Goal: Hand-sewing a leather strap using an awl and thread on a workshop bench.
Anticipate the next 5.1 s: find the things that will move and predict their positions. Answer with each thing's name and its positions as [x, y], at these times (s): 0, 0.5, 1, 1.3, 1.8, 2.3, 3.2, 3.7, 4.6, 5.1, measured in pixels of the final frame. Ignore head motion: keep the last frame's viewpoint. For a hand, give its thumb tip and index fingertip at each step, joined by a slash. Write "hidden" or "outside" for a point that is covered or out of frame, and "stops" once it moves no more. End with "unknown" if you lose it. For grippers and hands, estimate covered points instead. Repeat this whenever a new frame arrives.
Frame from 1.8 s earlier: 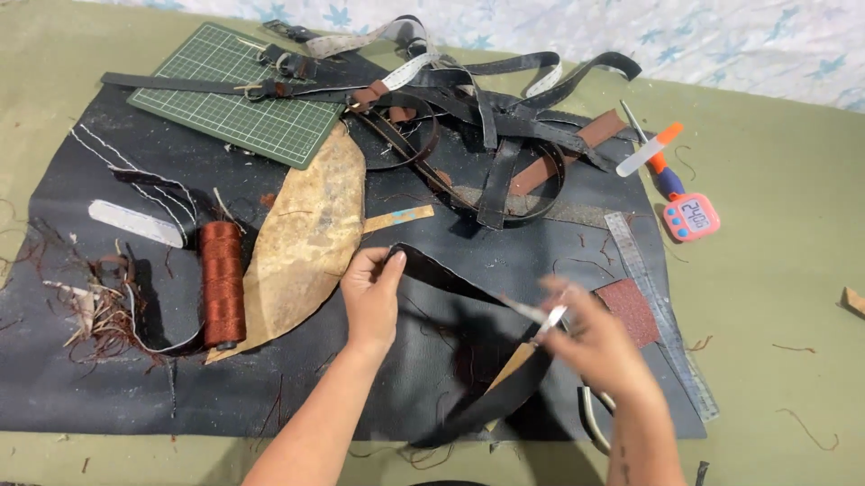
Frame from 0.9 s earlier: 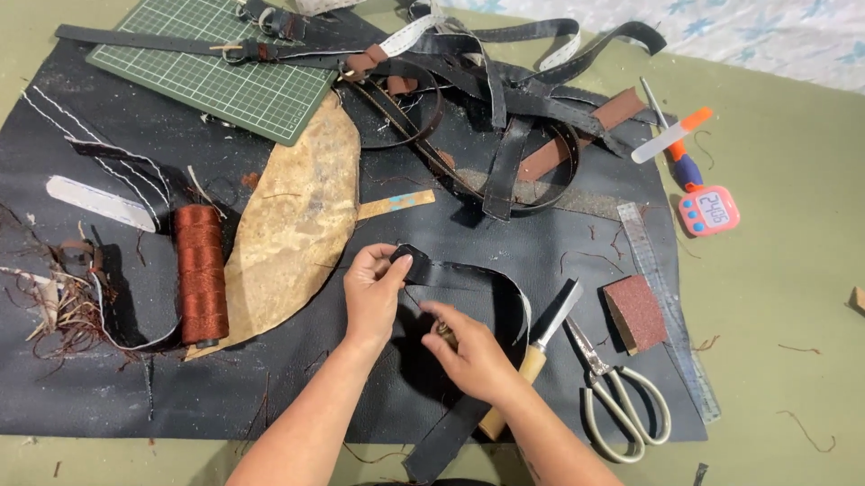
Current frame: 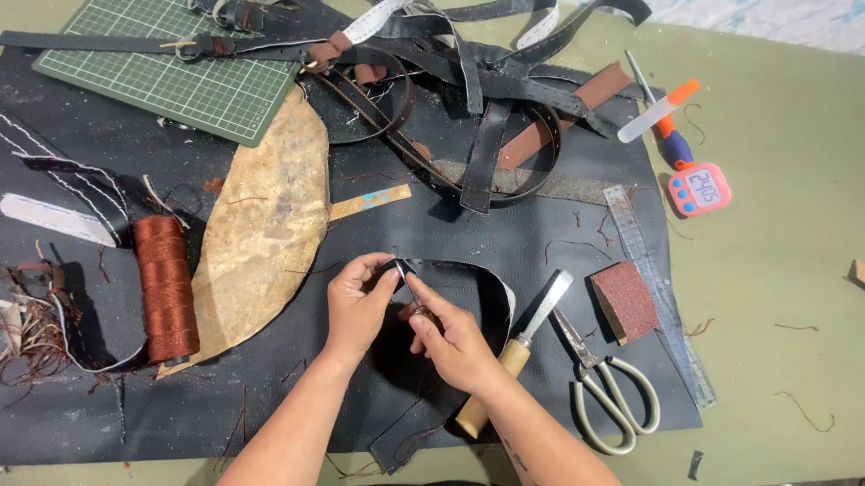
black leather strap: [499, 300] [500, 300] [501, 300] [501, 302] [501, 301] [501, 302] [503, 308] [505, 307] [500, 305] [460, 261]
wooden-handled sewing awl: [420, 311] [418, 312] [422, 311] [423, 312] [424, 313] [424, 313] [432, 315] [429, 310] [439, 335] [477, 306]
length of brown sewing thread: hidden hidden hidden hidden hidden hidden [401, 263] [405, 264] [399, 278] [337, 257]
left hand: [397, 272]/[396, 258] [393, 272]/[399, 259] [393, 272]/[402, 259] [392, 271]/[403, 258] [394, 272]/[407, 258] [395, 274]/[409, 261] [397, 274]/[397, 268] [401, 275]/[406, 275] [373, 260]/[396, 240] [157, 261]/[96, 183]
right hand: [417, 317]/[411, 275] [418, 320]/[411, 281] [420, 319]/[412, 283] [417, 319]/[409, 281] [420, 320]/[410, 282] [419, 320]/[410, 282] [422, 319]/[416, 285] [425, 318]/[418, 284] [432, 315]/[411, 291] [489, 280]/[477, 256]

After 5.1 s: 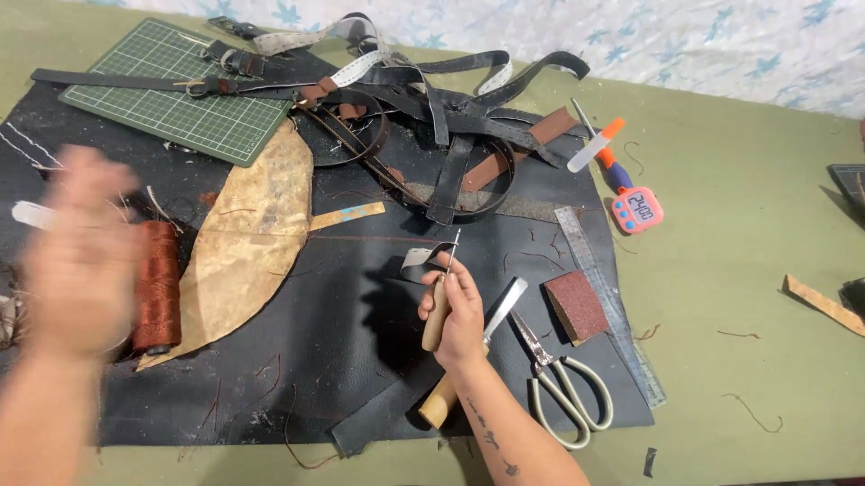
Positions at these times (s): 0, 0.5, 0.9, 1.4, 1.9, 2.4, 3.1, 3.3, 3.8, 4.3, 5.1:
black leather strap: [424, 259] [464, 297] [457, 305] [454, 295] [455, 296] [455, 297] [455, 297] [455, 293] [452, 297] stops
wooden-handled sewing awl: [439, 300] [420, 312] [394, 314] [385, 315] [387, 312] [393, 315] [388, 319] stops
length of brown sewing thread: [311, 235] [275, 272] [250, 298] [239, 293] [238, 295] [243, 292] [238, 292] stops
right hand: [449, 275]/[440, 256] [424, 285]/[416, 261] [388, 311]/[378, 290] [379, 319]/[371, 297] [381, 315]/[374, 297] [383, 316]/[380, 295] [378, 325]/[374, 302] [377, 325]/[373, 301] [368, 327]/[367, 297] stops

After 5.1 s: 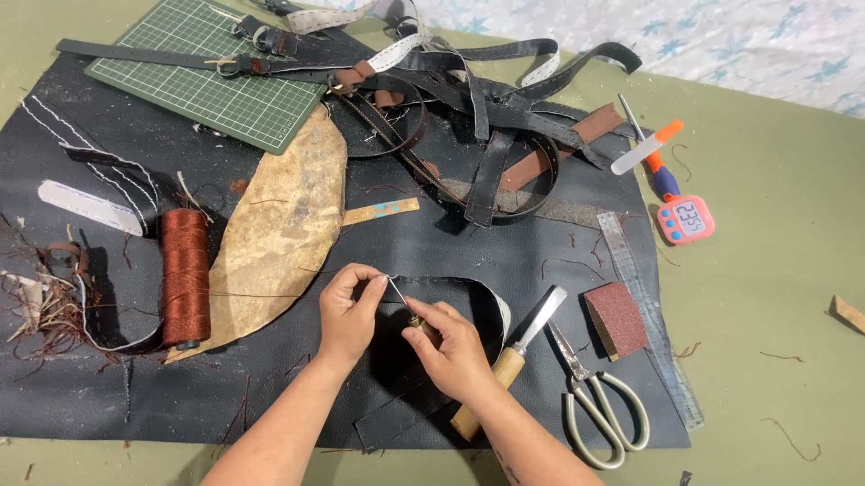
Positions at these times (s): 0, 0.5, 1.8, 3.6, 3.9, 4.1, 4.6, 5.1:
black leather strap: [495, 311] [493, 310] [494, 311] [486, 315] [476, 324] [473, 326] [475, 331] [447, 357]
wooden-handled sewing awl: [418, 324] [414, 329] [416, 327] hidden [770, 458] [746, 463] [604, 361] [448, 296]
length of brown sewing thread: [270, 294] [265, 296] [266, 305] hidden [608, 381] [606, 374] [535, 347] [659, 396]
left hand: [381, 277]/[383, 283] [379, 271]/[382, 276] [386, 277]/[392, 276] [358, 257]/[358, 268] [335, 259]/[328, 274] [323, 259]/[317, 270] [384, 277]/[370, 294] [410, 294]/[403, 307]

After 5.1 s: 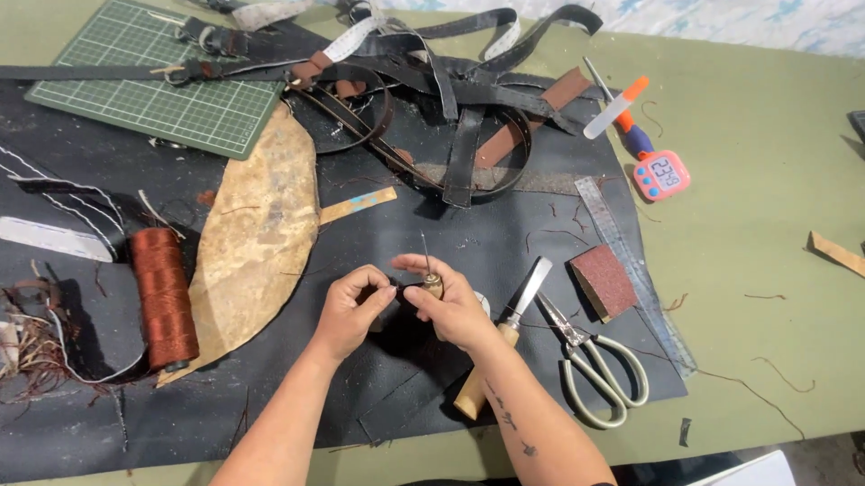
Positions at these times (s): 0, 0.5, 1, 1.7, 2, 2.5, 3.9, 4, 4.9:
black leather strap: [439, 344] [482, 302] [480, 303] [414, 328] [414, 322] [422, 315] [470, 315] stops
wooden-handled sewing awl: [432, 283] [431, 293] [441, 287] [447, 289] [459, 284] [468, 278] [399, 331] stops
length of brown sewing thread: [649, 354] [654, 355] [649, 352] [633, 345] [634, 346] [632, 347] stops
left hand: [394, 287]/[389, 301] [401, 292]/[395, 305] [383, 273]/[382, 288] [378, 289]/[367, 303] [374, 278]/[384, 292] [395, 289]/[396, 287] [357, 262]/[364, 254] [360, 263]/[365, 258] [363, 264]/[369, 262]
right hand: [404, 290]/[402, 259] [403, 302]/[405, 298] [407, 292]/[409, 276] [411, 287]/[413, 290] [425, 273]/[424, 279] [437, 263]/[435, 270] [389, 312]/[376, 296] stops

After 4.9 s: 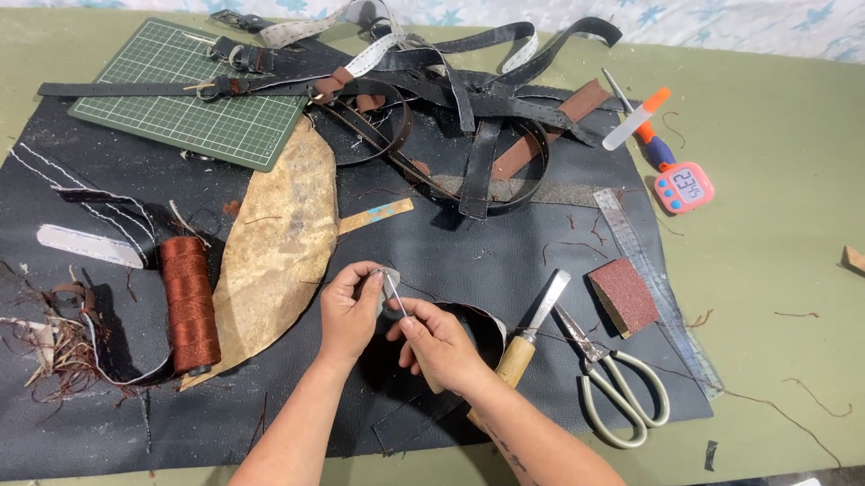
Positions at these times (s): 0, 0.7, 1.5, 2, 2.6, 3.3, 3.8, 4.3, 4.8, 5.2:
left hand: [379, 273]/[384, 270] [381, 276]/[382, 275] [380, 285]/[380, 291] [378, 290]/[374, 296] [386, 293]/[374, 279] [384, 285]/[387, 288] [381, 282]/[382, 289] [384, 291]/[380, 284] [380, 287]/[382, 289] [368, 286]/[373, 288]
right hand: [405, 318]/[390, 304] [408, 317]/[388, 304] [406, 320]/[384, 304] [412, 322]/[382, 308] [406, 322]/[383, 307] [400, 325]/[387, 308] [394, 330]/[388, 310] [399, 329]/[388, 316] [399, 330]/[386, 320] [386, 344]/[386, 328]

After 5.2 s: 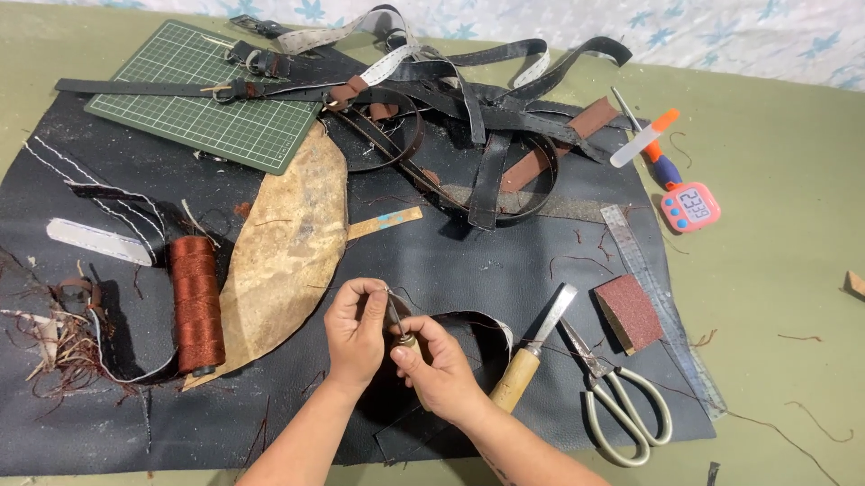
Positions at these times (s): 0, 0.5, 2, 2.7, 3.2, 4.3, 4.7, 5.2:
left hand: [379, 292]/[384, 294] [387, 296]/[389, 298] [393, 302]/[397, 331] [387, 308]/[397, 278] [396, 304]/[399, 314] [391, 298]/[400, 308] [383, 297]/[389, 307] [378, 292]/[391, 291]

